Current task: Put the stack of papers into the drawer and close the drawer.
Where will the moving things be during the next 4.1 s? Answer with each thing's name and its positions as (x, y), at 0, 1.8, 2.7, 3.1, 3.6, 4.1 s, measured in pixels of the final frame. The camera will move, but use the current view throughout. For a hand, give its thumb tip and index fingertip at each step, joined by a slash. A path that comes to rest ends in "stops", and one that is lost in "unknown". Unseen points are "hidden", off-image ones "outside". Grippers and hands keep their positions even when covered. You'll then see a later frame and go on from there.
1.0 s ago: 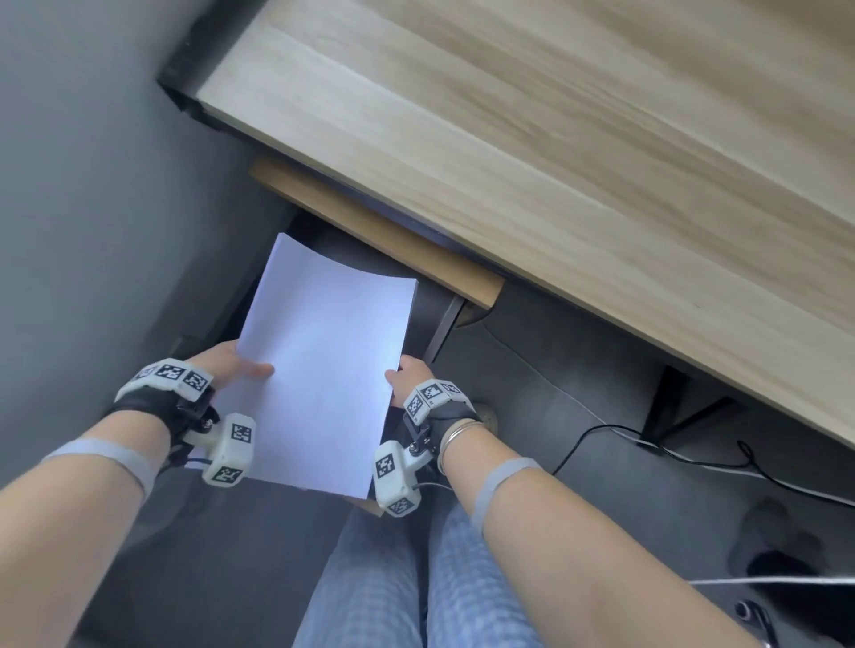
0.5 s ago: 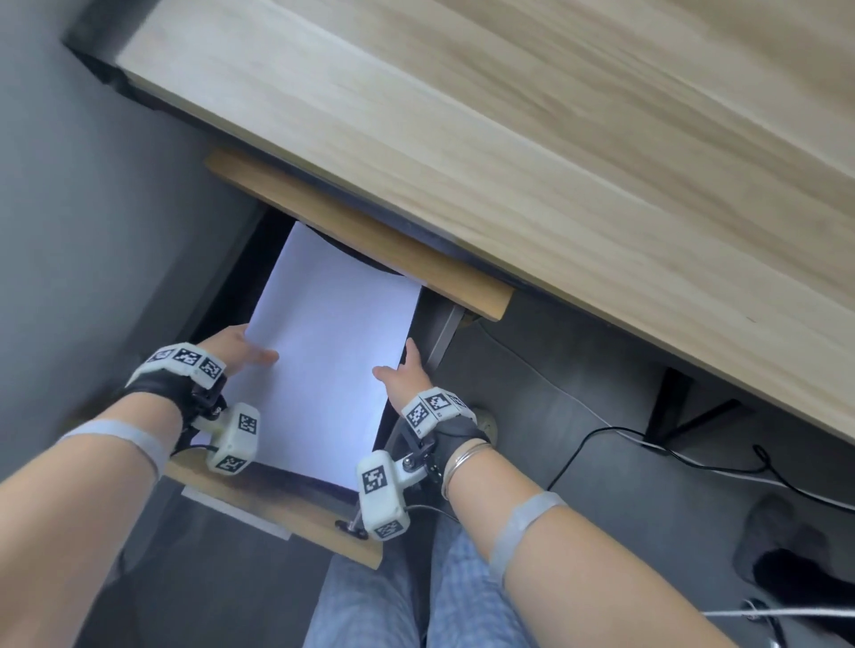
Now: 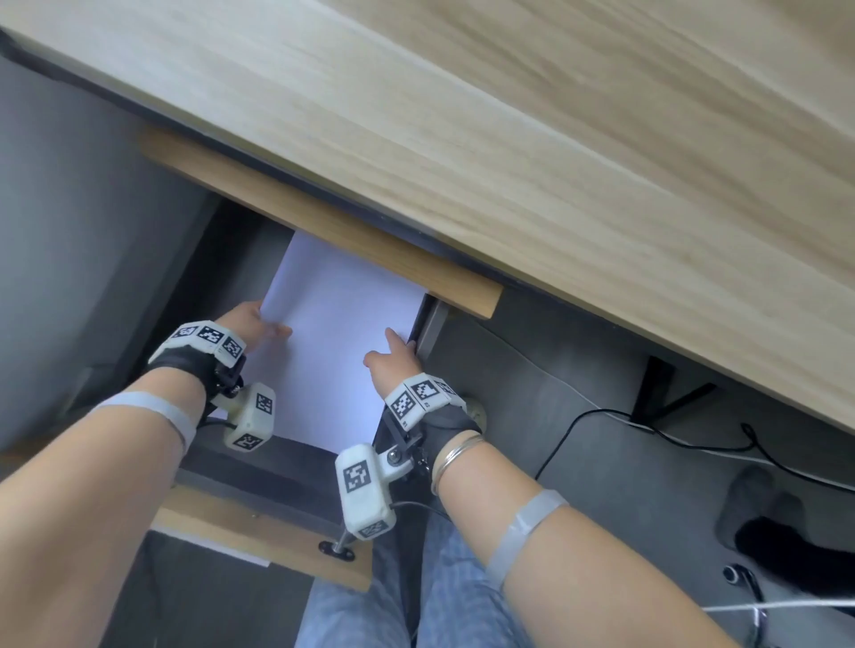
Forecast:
stack of white papers: (333, 339) (371, 282) (371, 282) (371, 282) hidden hidden
dark drawer with wooden front: (285, 394) (277, 377) (309, 317) (318, 293) (318, 260) (332, 261)
left hand: (288, 333)/(283, 320) (151, 534)/(146, 532) (225, 418)/(215, 394) (265, 388)/(308, 351) (318, 353)/(352, 296) (346, 314)/(366, 264)
right hand: (374, 358)/(384, 326) (408, 374)/(372, 368) (458, 377)/(433, 369) (479, 385)/(455, 377) (511, 380)/(485, 370) (519, 365)/(496, 354)

